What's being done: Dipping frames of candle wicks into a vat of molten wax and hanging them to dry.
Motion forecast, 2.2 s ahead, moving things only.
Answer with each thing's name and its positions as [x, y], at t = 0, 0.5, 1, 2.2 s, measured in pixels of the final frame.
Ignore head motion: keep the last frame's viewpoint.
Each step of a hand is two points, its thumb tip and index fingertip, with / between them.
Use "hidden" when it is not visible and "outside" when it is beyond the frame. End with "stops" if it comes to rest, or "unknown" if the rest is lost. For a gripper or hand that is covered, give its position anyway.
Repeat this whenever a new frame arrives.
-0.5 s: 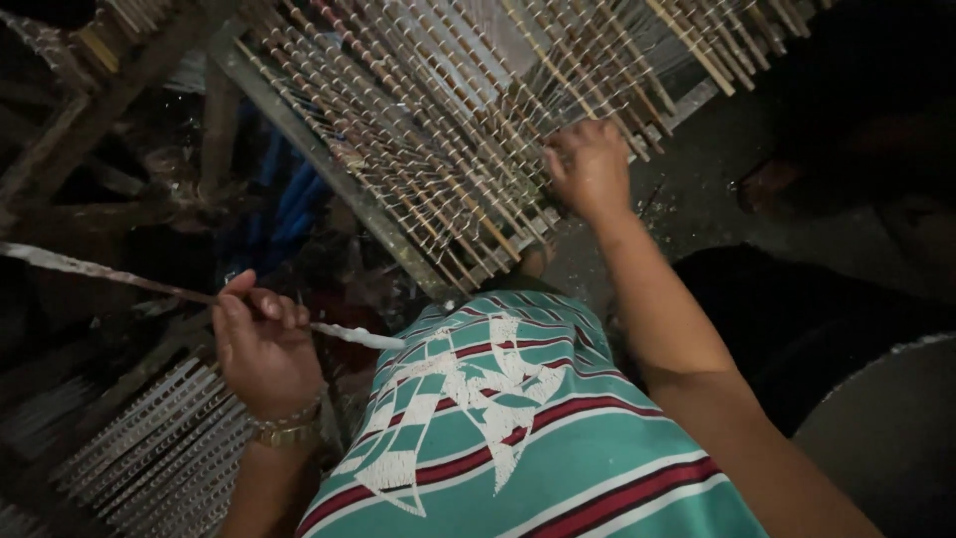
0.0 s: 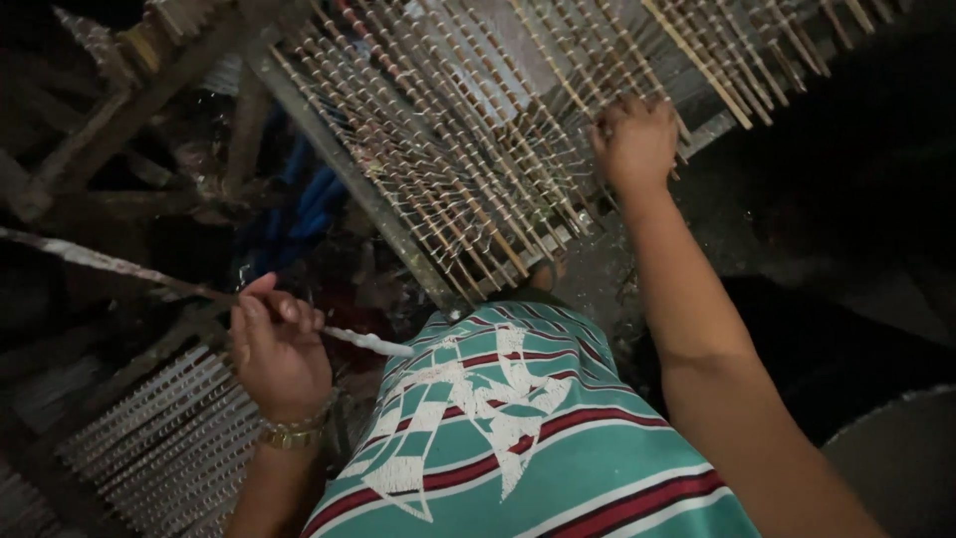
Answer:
wax-coated wooden stick: [202, 290] [175, 299] [185, 300] [215, 314]
left hand: [247, 301]/[270, 281] [232, 311]/[259, 287] [231, 309]/[260, 287] [228, 319]/[248, 293]
right hand: [592, 123]/[604, 125] [589, 135]/[598, 127] [586, 139]/[594, 132] [707, 88]/[705, 69]

